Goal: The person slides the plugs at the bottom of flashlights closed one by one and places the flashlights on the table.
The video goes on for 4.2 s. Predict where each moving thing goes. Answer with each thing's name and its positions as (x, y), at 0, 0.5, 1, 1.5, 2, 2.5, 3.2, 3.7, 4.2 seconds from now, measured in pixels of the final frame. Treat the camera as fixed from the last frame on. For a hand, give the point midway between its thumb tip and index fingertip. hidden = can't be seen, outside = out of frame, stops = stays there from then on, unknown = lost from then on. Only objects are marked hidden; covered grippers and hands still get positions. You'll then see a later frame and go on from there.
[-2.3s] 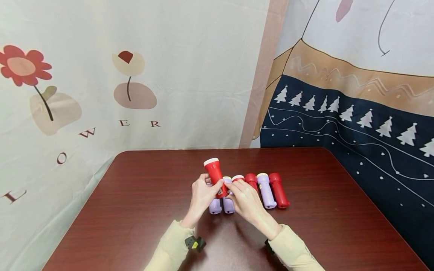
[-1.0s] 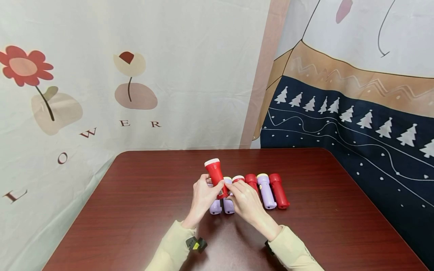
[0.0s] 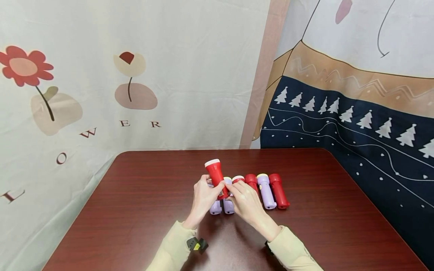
red flashlight with white rim: (217, 179) (217, 179) (218, 179) (217, 180) (217, 180) (216, 180) (207, 186) (201, 194) hidden
left hand: (212, 181) (212, 181) (212, 181) (212, 182) (213, 182) (210, 182) (200, 189) (195, 197) unknown
right hand: (221, 190) (220, 190) (220, 190) (219, 191) (218, 193) (216, 194) (218, 200) (219, 202) unknown

